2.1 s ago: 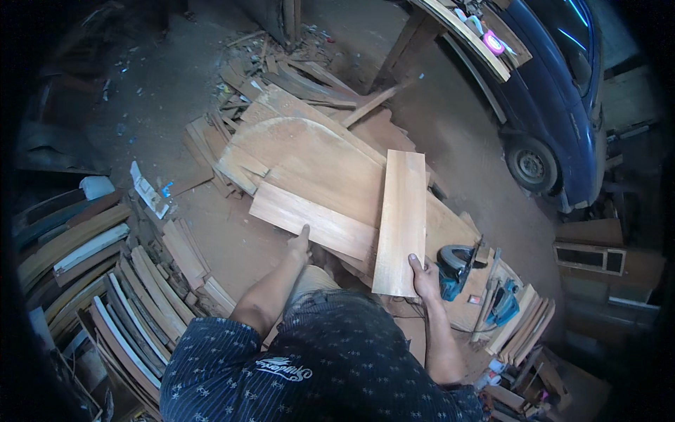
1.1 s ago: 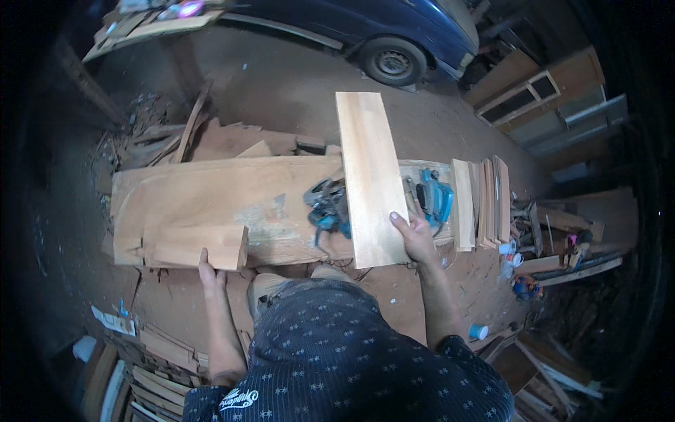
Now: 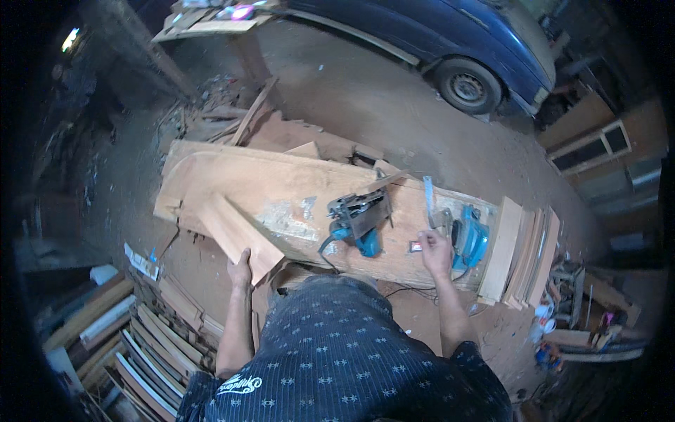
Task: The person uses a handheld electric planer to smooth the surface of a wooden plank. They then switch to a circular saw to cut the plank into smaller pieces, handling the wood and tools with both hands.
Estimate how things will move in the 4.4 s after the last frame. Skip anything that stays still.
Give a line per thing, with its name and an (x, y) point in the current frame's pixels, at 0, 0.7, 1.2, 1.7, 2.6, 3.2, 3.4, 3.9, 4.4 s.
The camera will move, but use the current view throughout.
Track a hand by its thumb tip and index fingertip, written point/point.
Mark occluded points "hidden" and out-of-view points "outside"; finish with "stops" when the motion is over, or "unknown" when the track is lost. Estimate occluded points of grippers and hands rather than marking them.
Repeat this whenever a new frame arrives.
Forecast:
light pinkish wooden plank: (238, 236) (224, 201) stops
blue electric hand planer: (468, 239) (468, 239) (468, 239) (468, 239) (479, 254) (321, 238) (267, 223) (283, 209) (300, 211)
teal and gray circular saw: (359, 219) (373, 213) (384, 208) (373, 205) stops
left hand: (247, 249)/(240, 246) (252, 232)/(253, 235) (218, 253)/(223, 258) (97, 276)/(113, 278) unknown
right hand: (420, 234)/(422, 232) (347, 239)/(349, 234) (379, 238)/(379, 229) (373, 259)/(379, 260) (492, 251)/(494, 249) (334, 235)/(341, 236) (268, 218)/(277, 218) (282, 210)/(287, 205) (303, 223)/(305, 221)

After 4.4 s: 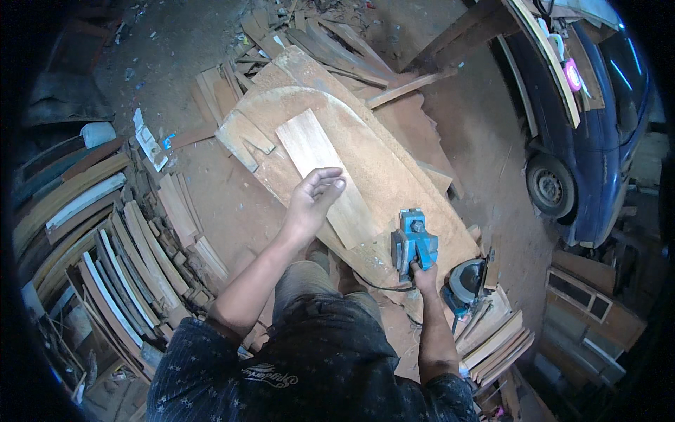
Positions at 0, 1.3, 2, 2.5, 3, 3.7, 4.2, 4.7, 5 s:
light pinkish wooden plank: (322, 166) (344, 171) stops
blue electric hand planer: (413, 246) (417, 258) (406, 280) (383, 259) (345, 183) (344, 173) (389, 274) (367, 251) (338, 188)
left hand: (339, 187)/(333, 171) (342, 182)/(331, 174) outside (321, 293)/(327, 279) (263, 285)/(266, 288) (271, 254)/(269, 252) (313, 267)/(312, 265) (304, 264)/(303, 263) (284, 283)/(283, 283)
right hand: (412, 262)/(414, 260) (415, 267)/(419, 263) (421, 273)/(412, 277) (389, 266)/(388, 261) (353, 181)/(354, 190) (351, 166)/(348, 177) (398, 280)/(395, 284) (373, 257)/(374, 256) (344, 187)/(346, 196)

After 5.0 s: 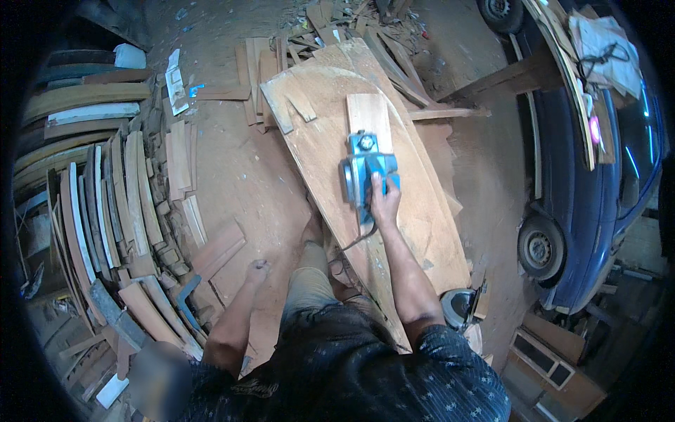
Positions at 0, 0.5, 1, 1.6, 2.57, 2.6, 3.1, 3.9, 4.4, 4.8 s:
light pinkish wooden plank: (371, 129) (371, 129) (371, 129) (371, 129) (371, 129) (371, 129) (371, 129) (371, 129) (386, 141) (439, 114)
blue electric hand planer: (369, 174) (356, 98) (382, 248) (380, 159) (393, 155) (394, 161) (396, 251) (442, 274) (438, 269) (438, 269)
left hand: (270, 263)/(267, 262) (259, 240)/(256, 238) (279, 245)/(276, 241) (303, 242)/(298, 236) (356, 198)/(350, 199) (355, 198)/(349, 198) (357, 193)/(352, 191) outside (305, 197)/(303, 191) (373, 140)/(384, 160)
right hand: (375, 174)/(373, 185) (365, 85)/(362, 101) (384, 257)/(382, 258) (387, 156)/(384, 169) (403, 151)/(392, 162) (404, 157)/(393, 169) (403, 261)/(397, 266) (417, 256)/(441, 250) (355, 218)/(392, 196) (398, 181)/(377, 173)

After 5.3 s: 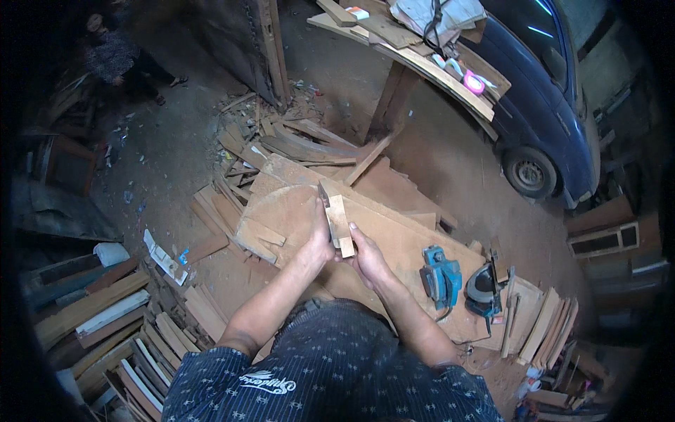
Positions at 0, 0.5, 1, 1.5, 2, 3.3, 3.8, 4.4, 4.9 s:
light pinkish wooden plank: (335, 219) (331, 226) (317, 247) (314, 234) (312, 229) (336, 265) (337, 245) (332, 221) (344, 237)
left hand: (317, 200)/(347, 208) (312, 203)/(336, 211) (300, 250)/(316, 251) (293, 234)/(306, 236) (291, 229)/(304, 229) (299, 240)/(303, 225) (343, 275)/(342, 279) (306, 229)/(322, 227) (351, 270)/(357, 268)
right hand: (353, 225)/(334, 229) (345, 236)/(335, 232) (337, 256)/(343, 249) (327, 251)/(341, 228) (326, 243)/(336, 222) (373, 277)/(383, 266) (354, 249)/(363, 257) (423, 265)/(433, 255) (440, 283)/(444, 277)

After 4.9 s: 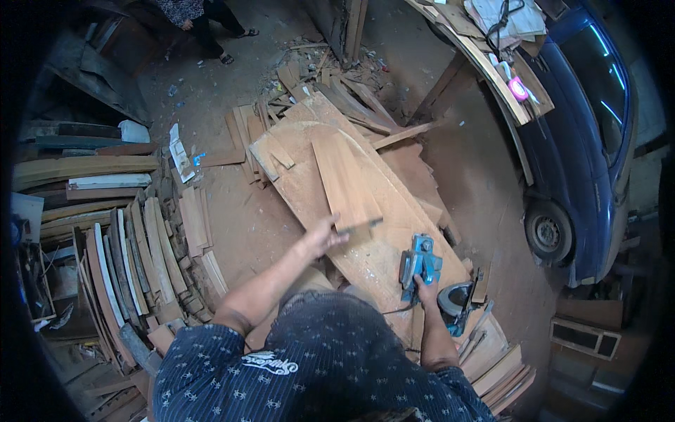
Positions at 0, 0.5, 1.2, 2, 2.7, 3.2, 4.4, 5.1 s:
light pinkish wooden plank: (345, 180) (352, 195) (346, 198) (346, 198) (347, 196) (340, 200) (346, 194) (345, 193)
blue electric hand planer: (420, 268) (407, 292) (381, 311) (382, 317) (381, 315) (385, 317) (379, 309) (370, 296)
left hand: (337, 212)/(344, 215) (385, 255)/(382, 242) (371, 295)/(379, 278) (379, 296)/(384, 280) (358, 230)/(346, 228) (343, 232)/(340, 227) (347, 227)/(344, 224) (343, 188)/(335, 172)
right hand: (416, 276)/(422, 272) (423, 294)/(414, 302) (389, 315)/(387, 318) (391, 316)/(386, 322) (394, 319)/(388, 325) (401, 320)/(394, 328) (394, 314)/(388, 321) (381, 307)/(377, 312)

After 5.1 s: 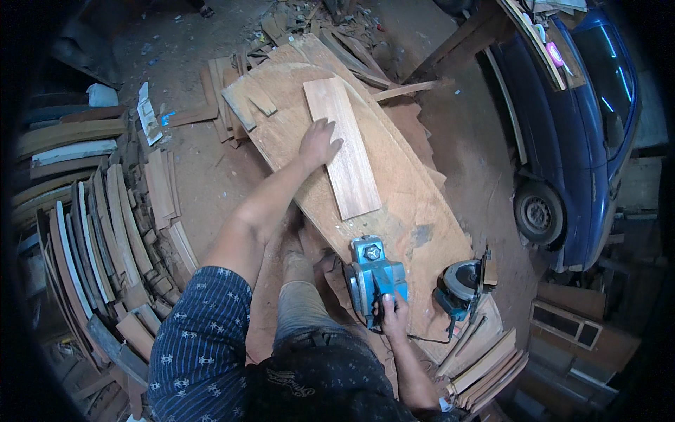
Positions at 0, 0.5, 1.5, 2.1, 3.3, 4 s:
blue electric hand planer: (376, 282) (366, 261) (361, 253) (361, 248) stops
left hand: (339, 142)/(330, 122) (343, 129)/(337, 101) (343, 132)/(338, 102) unknown
right hand: (387, 294)/(379, 299) (372, 284)/(372, 278) (365, 276)/(366, 269) (366, 271)/(367, 263) (364, 275)/(363, 266) (362, 275)/(363, 267)

